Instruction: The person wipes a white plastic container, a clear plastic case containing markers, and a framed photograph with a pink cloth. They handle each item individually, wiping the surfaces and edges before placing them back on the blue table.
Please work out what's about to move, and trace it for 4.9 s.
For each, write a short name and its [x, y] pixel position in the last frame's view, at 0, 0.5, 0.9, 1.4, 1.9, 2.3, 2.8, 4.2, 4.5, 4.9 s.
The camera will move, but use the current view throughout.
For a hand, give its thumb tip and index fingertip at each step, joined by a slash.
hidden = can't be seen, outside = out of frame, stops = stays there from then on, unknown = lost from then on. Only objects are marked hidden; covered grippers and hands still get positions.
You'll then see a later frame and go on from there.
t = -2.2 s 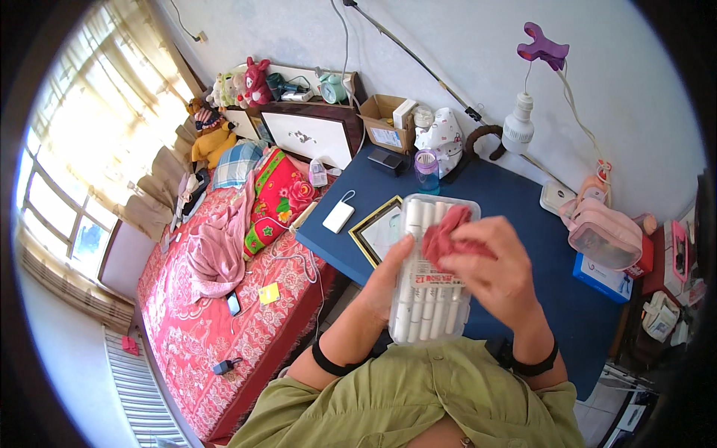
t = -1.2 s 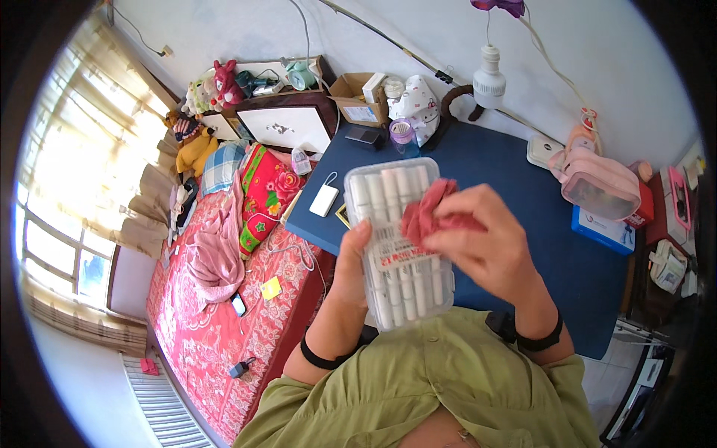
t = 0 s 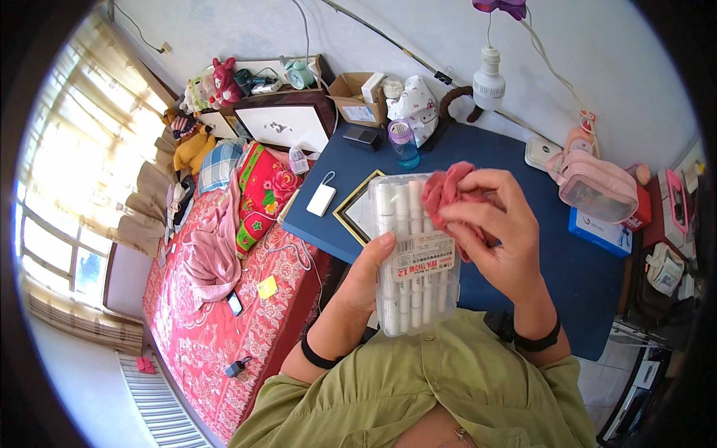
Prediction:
clear plastic marker case: [416, 254] [388, 237] [407, 254] [376, 241] [376, 238] [397, 266] [373, 245] [384, 249] [378, 244] [390, 237]
pink cloth: [450, 197] [417, 265] [427, 239] [411, 236] [447, 241] [455, 211] [423, 260] [432, 253] [425, 274] [411, 259]
left hand: [381, 233]/[425, 213] [345, 211]/[401, 190] [376, 227]/[418, 210] [337, 227]/[385, 198] [337, 211]/[377, 199] [364, 226]/[392, 220] [336, 212]/[372, 205] [347, 208]/[393, 206] [335, 209]/[386, 202] [349, 223]/[407, 217]
right hand: [455, 225]/[451, 207] [430, 296]/[412, 287] [428, 263]/[418, 244] [417, 258]/[412, 242] [444, 266]/[442, 246] [447, 223]/[454, 200] [424, 281]/[421, 267] [431, 275]/[433, 256] [430, 302]/[429, 288] [415, 289]/[412, 276]

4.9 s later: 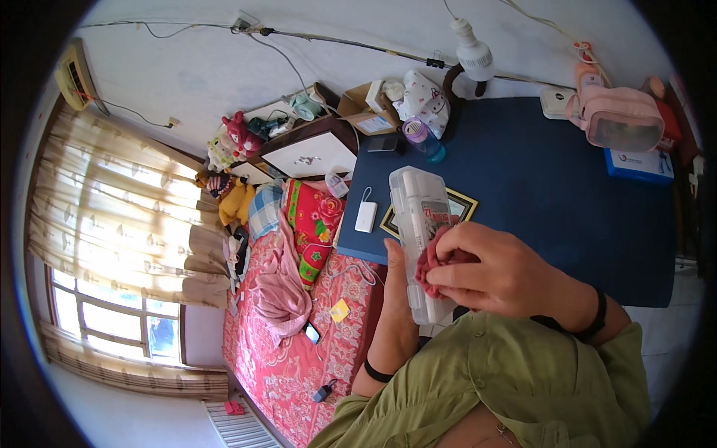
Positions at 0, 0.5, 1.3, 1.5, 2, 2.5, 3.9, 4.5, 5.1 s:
clear plastic marker case: [421, 242] [437, 273] [424, 255] [434, 258] [398, 246] [420, 254] [391, 245] [433, 269] [380, 253]
pink cloth: [436, 261] [442, 205] [427, 226] [444, 186] [441, 277] [440, 197] [455, 266] [444, 196] [453, 276]
left hand: [379, 240]/[434, 217] [399, 267]/[452, 239] [379, 264]/[423, 216] [391, 264]/[446, 224] [352, 255]/[401, 200] [372, 265]/[423, 220] [353, 252]/[394, 192] [406, 272]/[434, 224] [344, 250]/[365, 222]
right hand: [449, 288]/[440, 278] [448, 221]/[446, 206] [441, 255]/[431, 244] [448, 213]/[444, 196] [457, 317]/[451, 308] [450, 222]/[442, 206] [465, 298]/[458, 292] [450, 218]/[437, 199] [466, 304]/[454, 297]

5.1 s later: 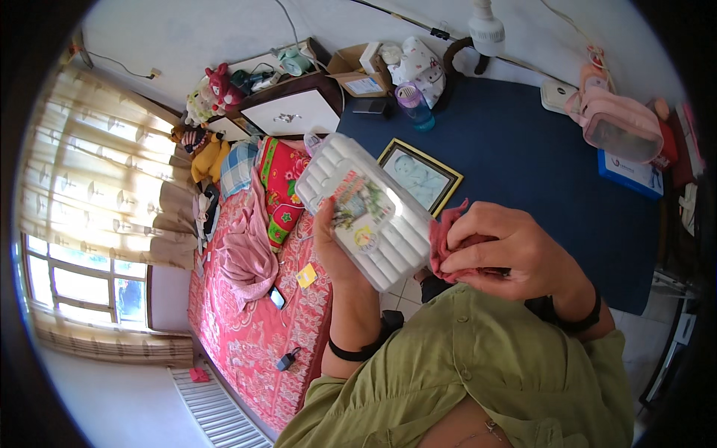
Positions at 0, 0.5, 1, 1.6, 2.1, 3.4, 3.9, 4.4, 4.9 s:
clear plastic marker case: [365, 211] [382, 183] [472, 195] [480, 220] [469, 207] [475, 243] [462, 213] [429, 199] [426, 201]
pink cloth: [450, 242] [481, 238] [563, 187] [594, 161] [569, 161] [541, 195] [531, 221] [506, 228] [476, 129]
left hand: [325, 203]/[351, 175] [342, 202]/[345, 167] [432, 236]/[413, 181] [473, 247]/[447, 212] [467, 243]/[429, 195] [431, 227]/[448, 202] [407, 186]/[434, 176] [369, 170]/[401, 162] [377, 177]/[404, 164]
right hand: [461, 275]/[451, 265] [459, 227]/[445, 195] [538, 202]/[532, 175] [591, 162]/[595, 130] [566, 188]/[579, 157] [538, 225]/[540, 193] [524, 247]/[521, 220] [503, 246]/[498, 217] [467, 129]/[461, 97]

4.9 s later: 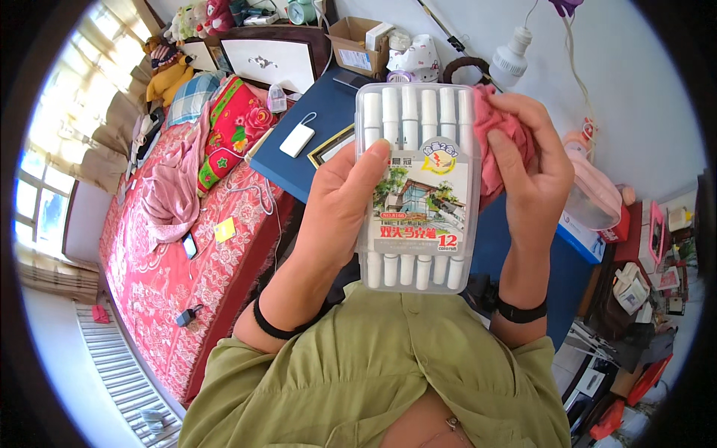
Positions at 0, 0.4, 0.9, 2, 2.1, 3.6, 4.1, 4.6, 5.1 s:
clear plastic marker case: [417, 188] [405, 190] [409, 180] [395, 166] [394, 166] [394, 195] [399, 222] [340, 179] [352, 182]
pink cloth: [496, 141] [481, 168] [482, 183] [480, 215] [479, 216] [487, 208] [498, 166] [398, 237] [429, 219]
left hand: [377, 144]/[404, 143] [366, 145]/[390, 144] [369, 131]/[393, 133] [352, 121]/[380, 122] [351, 121]/[379, 122] [339, 151]/[377, 142] [365, 164]/[404, 166] [340, 155]/[395, 141] [349, 148]/[412, 152]
right hand: [487, 137]/[496, 107] [469, 160]/[478, 134] [473, 180]/[481, 157] [467, 218]/[474, 194] [466, 219]/[472, 195] [475, 227]/[494, 194] [468, 180]/[503, 146] [394, 276]/[392, 254] [433, 229]/[443, 215]

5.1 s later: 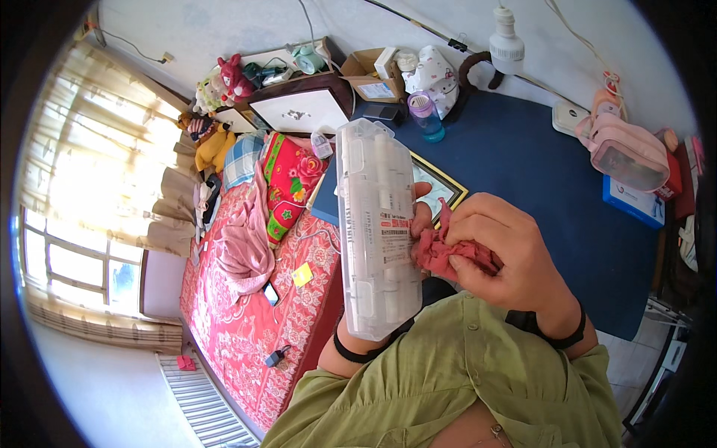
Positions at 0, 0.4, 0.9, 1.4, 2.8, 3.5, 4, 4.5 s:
clear plastic marker case: [378, 230] [427, 203] [475, 188] [466, 185] [481, 229] [472, 207] [537, 140] [561, 116]
pink cloth: [447, 249] [505, 260] [517, 246] [570, 171] [545, 176] [580, 235] [596, 221] [593, 225]
left hand: [365, 202]/[427, 185] [368, 181]/[399, 168] [457, 217]/[426, 176] [453, 223]/[423, 190] [468, 267]/[438, 236] [425, 193]/[437, 196] [503, 116]/[506, 127] [536, 95]/[538, 104]
right hand: [454, 256]/[458, 242] [479, 257]/[487, 234] [489, 235]/[482, 204] [576, 152]/[572, 143] [547, 194]/[546, 177] [582, 232]/[586, 222] [583, 234]/[595, 218] [579, 240]/[592, 223]

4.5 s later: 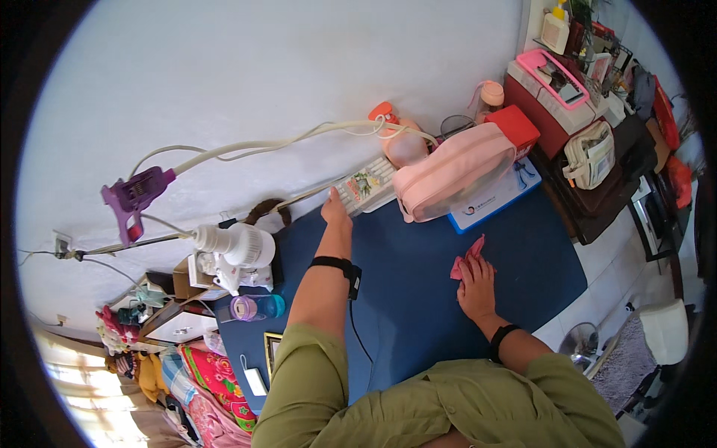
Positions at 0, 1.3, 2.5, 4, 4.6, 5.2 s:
clear plastic marker case: [365, 186] [377, 177] [370, 188] stops
pink cloth: [467, 260] [468, 259] [466, 252] [466, 267] [438, 348] [376, 376]
gold-framed photograph: [273, 354] [273, 354] [273, 354] [292, 358] [279, 385] [306, 390]
left hand: [330, 187]/[340, 190] [354, 182]/[341, 190] [324, 379]/[321, 388] [306, 366]/[304, 361] [299, 394]/[296, 395] [316, 374]/[315, 372]
right hand: [463, 283]/[464, 261] [465, 281]/[463, 259] [465, 267]/[462, 250] [462, 287]/[461, 267] [439, 354]/[433, 339] [365, 370]/[367, 358]

